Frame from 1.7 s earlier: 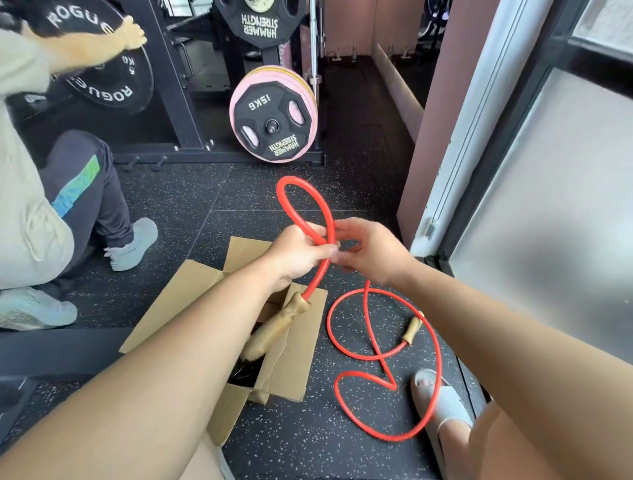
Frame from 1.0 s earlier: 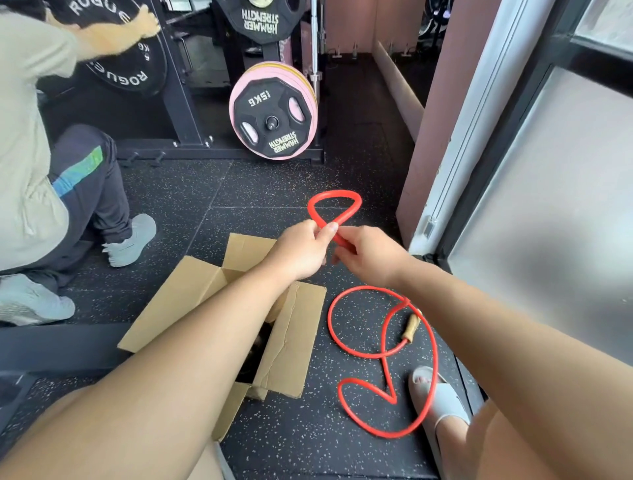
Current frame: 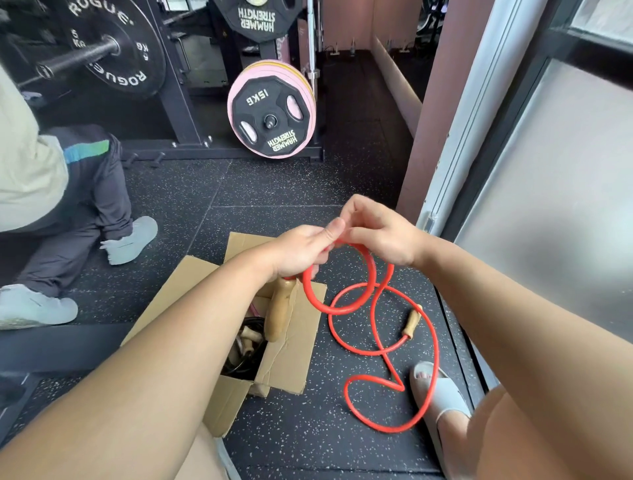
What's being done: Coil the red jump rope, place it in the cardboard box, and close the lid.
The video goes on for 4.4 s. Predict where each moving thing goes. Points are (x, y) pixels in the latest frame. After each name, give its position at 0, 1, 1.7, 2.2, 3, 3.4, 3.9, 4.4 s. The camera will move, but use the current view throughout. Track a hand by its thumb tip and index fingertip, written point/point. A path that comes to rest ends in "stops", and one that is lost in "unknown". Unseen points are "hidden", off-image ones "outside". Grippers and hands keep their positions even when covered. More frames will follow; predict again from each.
red jump rope with wooden handles: (366, 295) (341, 288) (368, 302) (335, 261) (339, 255) (308, 257) (298, 286) (304, 296)
left hand: (344, 221)/(329, 253) (324, 221)/(324, 250) (329, 216)/(331, 253) (304, 204)/(309, 231) (290, 164)/(308, 189) (292, 168)/(302, 193) (322, 196)/(321, 227) (341, 231)/(345, 255)
right hand: (336, 238)/(341, 233) (329, 235)/(333, 240) (333, 222)/(347, 240) (359, 214)/(362, 224) (355, 274)/(353, 265) (331, 277)/(322, 239) (305, 287)/(313, 275) (302, 312)/(320, 288)

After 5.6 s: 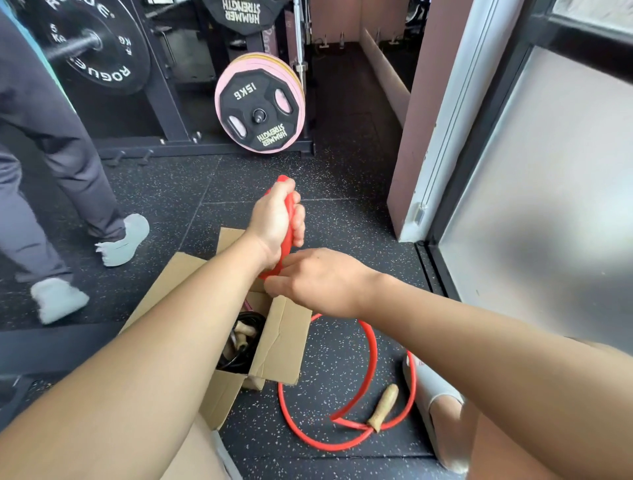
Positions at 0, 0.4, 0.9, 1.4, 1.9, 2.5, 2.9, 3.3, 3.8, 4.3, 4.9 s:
red jump rope with wooden handles: (281, 259) (293, 275) (296, 284) (324, 293) (346, 297) (342, 279) (330, 267) (331, 261) (315, 242) (328, 257) (299, 236)
left hand: (297, 186)/(299, 206) (315, 218)/(317, 225) (328, 251)/(338, 275) (342, 259)/(340, 280) (320, 248)/(326, 257) (310, 187)/(300, 222) (289, 175)/(282, 208) (285, 167)/(280, 201) (265, 150)/(262, 183) (274, 163)/(269, 194) (228, 147)/(242, 170)
right hand: (285, 285)/(277, 282) (285, 290)/(300, 233) (301, 295)/(286, 235) (330, 281)/(315, 261) (332, 241)/(340, 244) (334, 205)/(339, 212) (342, 210)/(339, 215) (350, 195)/(340, 201) (378, 186)/(374, 181) (353, 204)/(343, 202) (322, 265)/(318, 227)

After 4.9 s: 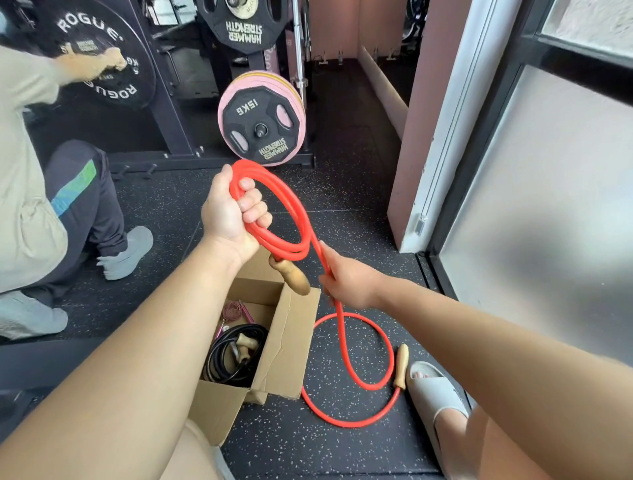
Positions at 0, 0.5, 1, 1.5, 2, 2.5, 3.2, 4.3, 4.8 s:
red jump rope with wooden handles: (302, 249) (290, 259) (317, 308) (332, 297) (334, 282) (326, 269) (327, 260) (337, 300) (333, 305)
left hand: (233, 165)/(246, 187) (270, 182)/(281, 213) (335, 255)/(329, 286) (320, 233)/(323, 256) (309, 234)/(303, 234) (300, 211)/(294, 200) (298, 234)/(289, 213) (330, 227)/(327, 242) (329, 233)/(312, 248)
right hand: (325, 278)/(320, 240) (310, 285)/(310, 287) (302, 280)/(314, 247) (327, 237)/(332, 240) (334, 219)/(344, 221) (331, 239)/(333, 224) (345, 234)/(347, 220) (334, 231)/(343, 237) (332, 236)/(341, 243)

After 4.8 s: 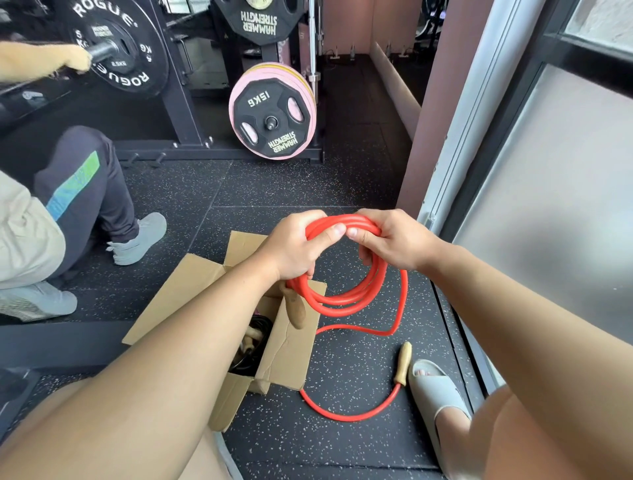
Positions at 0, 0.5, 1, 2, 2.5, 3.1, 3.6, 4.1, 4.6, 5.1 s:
red jump rope with wooden handles: (344, 297) (343, 302) (337, 269) (300, 222) (321, 274) (332, 292) (355, 304) (334, 246) (309, 210) (304, 219)
left hand: (344, 225)/(326, 240) (335, 211)/(326, 240) (295, 175)/(301, 201) (247, 158)/(260, 181) (339, 215)/(332, 239) (318, 223)/(320, 232) (342, 273)/(343, 272) (308, 197)/(293, 209) (267, 152)/(263, 161) (315, 184)/(302, 205)
right hand: (347, 229)/(354, 236) (350, 217)/(351, 224) (369, 220)/(364, 235) (332, 271)/(333, 268) (317, 269)/(323, 259) (345, 225)/(346, 234) (340, 254)/(355, 247) (379, 200)/(379, 219) (356, 254)/(353, 248) (324, 258)/(317, 254)

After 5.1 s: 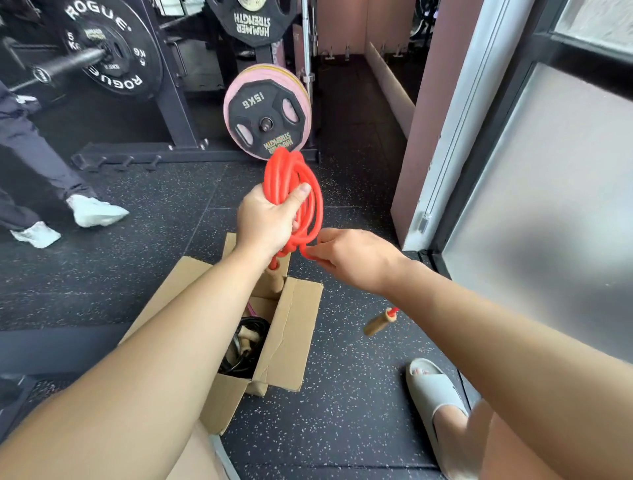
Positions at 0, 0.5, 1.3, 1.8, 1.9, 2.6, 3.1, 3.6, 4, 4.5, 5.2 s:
red jump rope with wooden handles: (297, 220) (343, 293) (325, 265) (318, 221) (315, 219) (326, 238) (332, 248) (319, 231) (317, 234) (314, 235) (277, 234)
left hand: (307, 185)/(295, 206) (332, 209)/(343, 257) (316, 252)/(319, 245) (272, 202)/(280, 196) (272, 200)/(280, 194) (289, 230)/(302, 226) (303, 237)/(310, 234) (292, 221)/(290, 223) (289, 224)/(288, 225) (288, 227)/(286, 228) (253, 222)/(252, 220)
right hand: (318, 258)/(311, 255) (314, 285)/(327, 236) (349, 257)/(347, 237) (356, 247)/(363, 262) (364, 236)/(374, 257) (373, 212)/(358, 231) (358, 237)/(339, 247) (353, 211)/(324, 247) (333, 244)/(335, 242) (334, 269)/(332, 254) (361, 264)/(363, 247)

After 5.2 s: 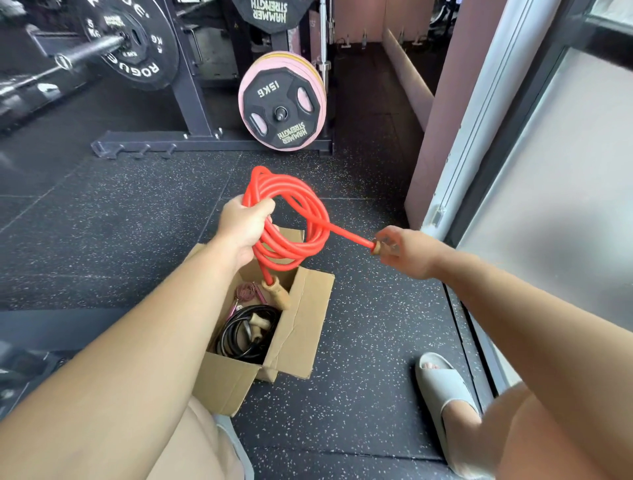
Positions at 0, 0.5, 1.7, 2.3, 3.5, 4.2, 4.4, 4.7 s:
red jump rope with wooden handles: (292, 223) (304, 193) (292, 213) (295, 219) (332, 229) (339, 227) (325, 224) (296, 236)
left hand: (269, 210)/(267, 208) (279, 184)/(277, 183) (258, 190)/(257, 188) (270, 193)/(267, 191) (329, 232)/(321, 216) (326, 240)/(332, 223) (306, 232)/(315, 215) (275, 238)/(277, 231)
right hand: (375, 255)/(377, 238) (320, 266)/(318, 282) (324, 270)/(328, 256) (336, 255)/(337, 260) (347, 246)/(346, 211) (347, 224)/(372, 202) (327, 220)/(368, 189) (303, 228)/(324, 227)

